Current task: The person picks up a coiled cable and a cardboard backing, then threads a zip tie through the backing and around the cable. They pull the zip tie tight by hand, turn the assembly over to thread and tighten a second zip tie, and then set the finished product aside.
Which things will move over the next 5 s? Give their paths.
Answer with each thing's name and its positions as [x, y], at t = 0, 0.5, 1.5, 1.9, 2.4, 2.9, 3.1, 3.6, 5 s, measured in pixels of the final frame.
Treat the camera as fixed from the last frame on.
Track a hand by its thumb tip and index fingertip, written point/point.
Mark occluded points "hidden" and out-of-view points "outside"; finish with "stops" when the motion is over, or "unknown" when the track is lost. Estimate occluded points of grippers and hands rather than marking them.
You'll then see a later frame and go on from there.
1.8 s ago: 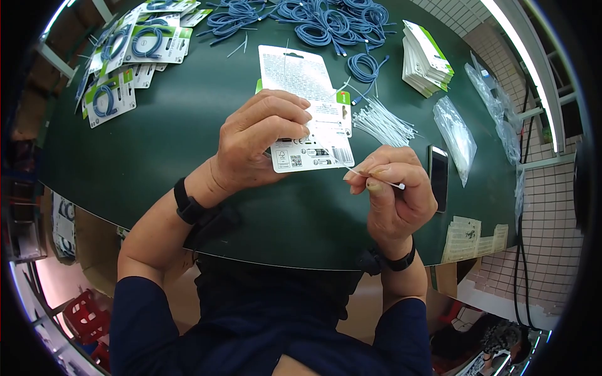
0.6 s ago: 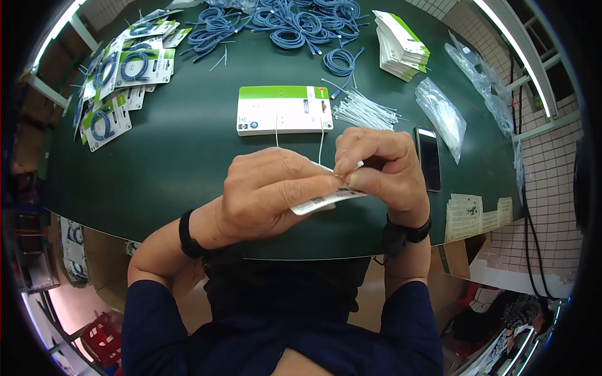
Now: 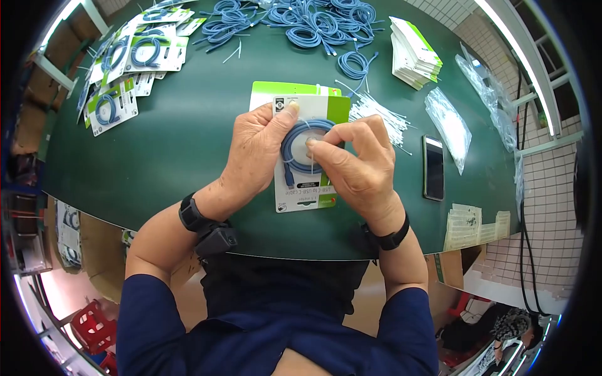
white and green cardboard backing: [309, 153] [322, 156] [315, 143] [315, 143] [320, 151] [318, 156] [318, 155] [318, 152] [316, 161]
coiled blue cable: [307, 147] [322, 152] [319, 141] [317, 141] [320, 150] [319, 154] [319, 154] [319, 152] [316, 160]
white zip tie: [311, 155] [336, 152] [322, 167] [327, 165] [339, 146] [331, 143] [326, 151] [329, 151] [330, 146]
left hand: [290, 101]/[310, 109] [319, 143]/[324, 117] [307, 127]/[313, 111] [308, 125]/[313, 109] [313, 135]/[319, 119] [317, 140]/[324, 125] unknown
right hand: [322, 152]/[316, 146] [332, 145]/[334, 138] [311, 168]/[320, 169] [312, 167]/[326, 164] [328, 151]/[343, 151] [337, 139]/[337, 130] [334, 153]/[333, 146] [335, 147]/[339, 143] [337, 145]/[336, 135]

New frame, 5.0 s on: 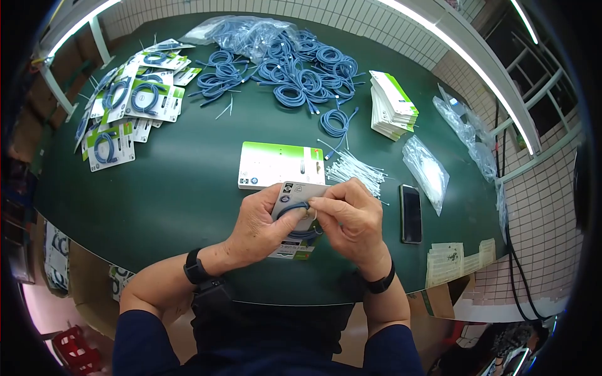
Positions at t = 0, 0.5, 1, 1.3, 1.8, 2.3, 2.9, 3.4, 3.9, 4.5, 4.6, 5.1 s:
white and green cardboard backing: [299, 221] [321, 232] [326, 233] [325, 234] [306, 233] [293, 213] [322, 204] [316, 207] [316, 200] [324, 204] [322, 203] [300, 203]
coiled blue cable: [299, 220] [322, 235] [326, 236] [324, 237] [308, 232] [294, 206] [327, 195] [321, 198] [320, 191] [329, 195] [328, 195] [306, 195]
white zip tie: [310, 209] [317, 225] [319, 225] [314, 220] [310, 207] [292, 182] [319, 171] [318, 172] [313, 163] [324, 168] [322, 167] [312, 161]
left hand: [301, 212]/[307, 192] [307, 226]/[313, 204] [309, 227]/[315, 204] [309, 227]/[314, 205] [306, 207]/[303, 189] [286, 180]/[283, 158] [308, 222]/[314, 208] [306, 219]/[310, 211] [303, 212]/[303, 201] [302, 218]/[308, 200] [307, 208]/[311, 172] [274, 214]/[278, 210]
right hand: [317, 207]/[315, 201] [325, 202]/[317, 199] [324, 200]/[325, 200] [323, 189]/[325, 192] [342, 180]/[340, 181] [304, 193]/[300, 183] [331, 179]/[342, 172] [329, 184]/[337, 182] [333, 183]/[335, 173] [332, 185]/[335, 167] stops

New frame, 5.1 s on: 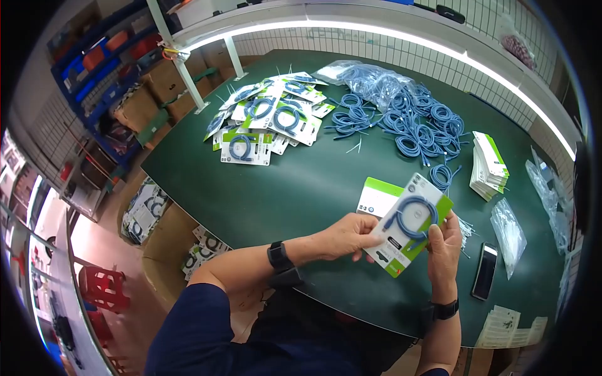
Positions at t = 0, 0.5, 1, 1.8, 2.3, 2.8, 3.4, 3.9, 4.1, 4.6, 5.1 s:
white and green cardboard backing: [409, 224] [270, 93] [267, 106] stops
coiled blue cable: [415, 217] [266, 92] [263, 104] stops
coiled blue cable: [441, 176] [441, 176] [444, 177] [460, 158] [434, 203] [415, 214] [421, 208] [400, 244] [398, 251] [396, 253] [394, 239]
left hand: [384, 234]/[386, 234] [309, 122]/[313, 122] [451, 186]/[443, 181] [467, 169]/[462, 166] [426, 223]/[434, 221] [402, 235]/[413, 233] [407, 219]/[407, 200] [408, 238]/[411, 226] [406, 244]/[409, 229] [402, 247]/[409, 232] [403, 228]/[413, 214]
right hand: [433, 221]/[436, 205] [415, 227]/[413, 218] [420, 226]/[417, 224] [418, 229]/[417, 228] [468, 212]/[446, 211] [442, 219]/[430, 207] [434, 219]/[426, 206] [424, 227]/[406, 234] [409, 246]/[401, 254] [405, 249]/[404, 266] [398, 247]/[393, 259]

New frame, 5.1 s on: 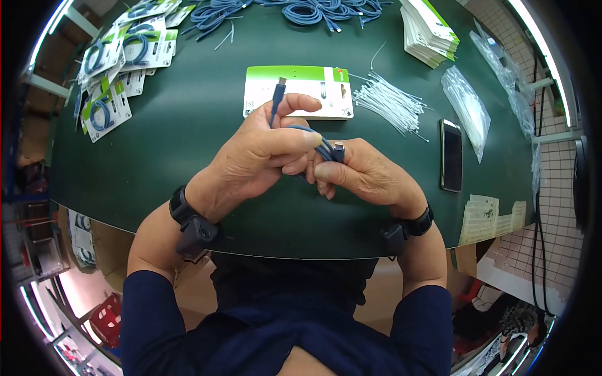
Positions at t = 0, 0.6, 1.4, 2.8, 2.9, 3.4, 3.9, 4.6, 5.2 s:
coiled blue cable: [309, 149] [313, 161] [314, 139] [325, 134] [320, 133] [318, 153] [315, 158] [350, 113] [330, 121]
left hand: [310, 139]/[325, 106] [306, 168]/[326, 137] [312, 134]/[323, 100] [317, 148]/[330, 73] [320, 134]/[319, 70] [318, 156]/[331, 112] [307, 155]/[324, 132] [355, 181]/[376, 120] [339, 163]/[362, 154]
right hand: [313, 169]/[315, 183] [308, 181]/[321, 186] [320, 147]/[323, 168] [359, 149]/[350, 133] [355, 145]/[344, 132] [334, 182]/[333, 169] [307, 184]/[318, 180] [345, 128]/[348, 139] [353, 115]/[342, 94]

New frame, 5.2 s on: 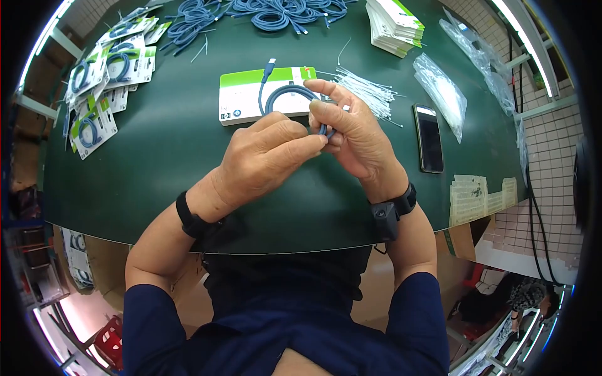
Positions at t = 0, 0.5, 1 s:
coiled blue cable: [293, 111] [283, 105] [303, 133]
left hand: [308, 150]/[325, 136] [297, 147]/[300, 137] [298, 169]/[311, 164]
right hand: [314, 102]/[305, 87] [314, 132]/[311, 86] [311, 159]/[320, 143]

